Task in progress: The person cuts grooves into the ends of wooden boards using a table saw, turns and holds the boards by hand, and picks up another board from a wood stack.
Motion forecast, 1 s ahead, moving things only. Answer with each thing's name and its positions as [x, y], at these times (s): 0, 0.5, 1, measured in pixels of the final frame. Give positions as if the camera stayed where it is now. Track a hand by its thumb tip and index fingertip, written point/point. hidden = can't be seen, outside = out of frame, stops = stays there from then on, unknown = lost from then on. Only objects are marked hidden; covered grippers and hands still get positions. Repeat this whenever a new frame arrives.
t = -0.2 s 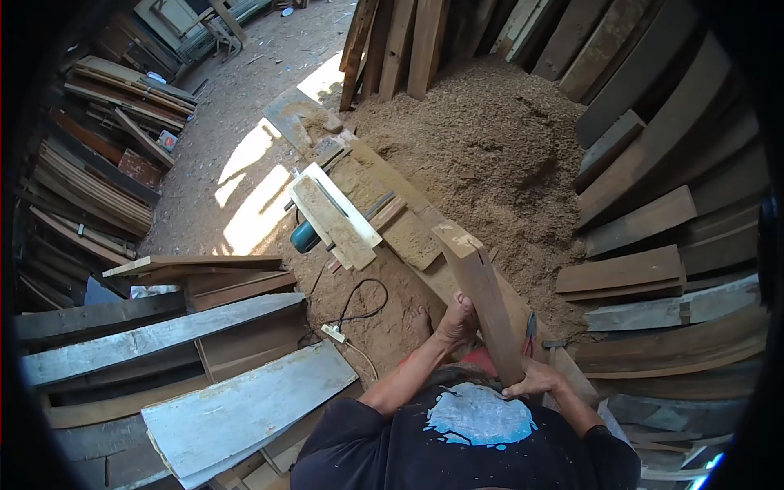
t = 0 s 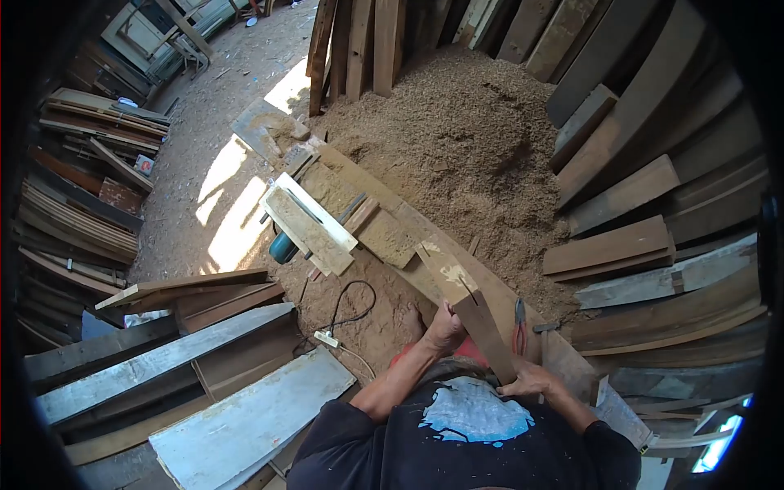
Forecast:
wooden board with grooved end: [475, 312] [488, 342] [495, 333]
left hand: [462, 320]/[472, 295] [479, 349]/[477, 320] [486, 350]/[470, 323]
right hand: [498, 393]/[494, 358] [493, 381]/[486, 341] [489, 354]/[482, 335]

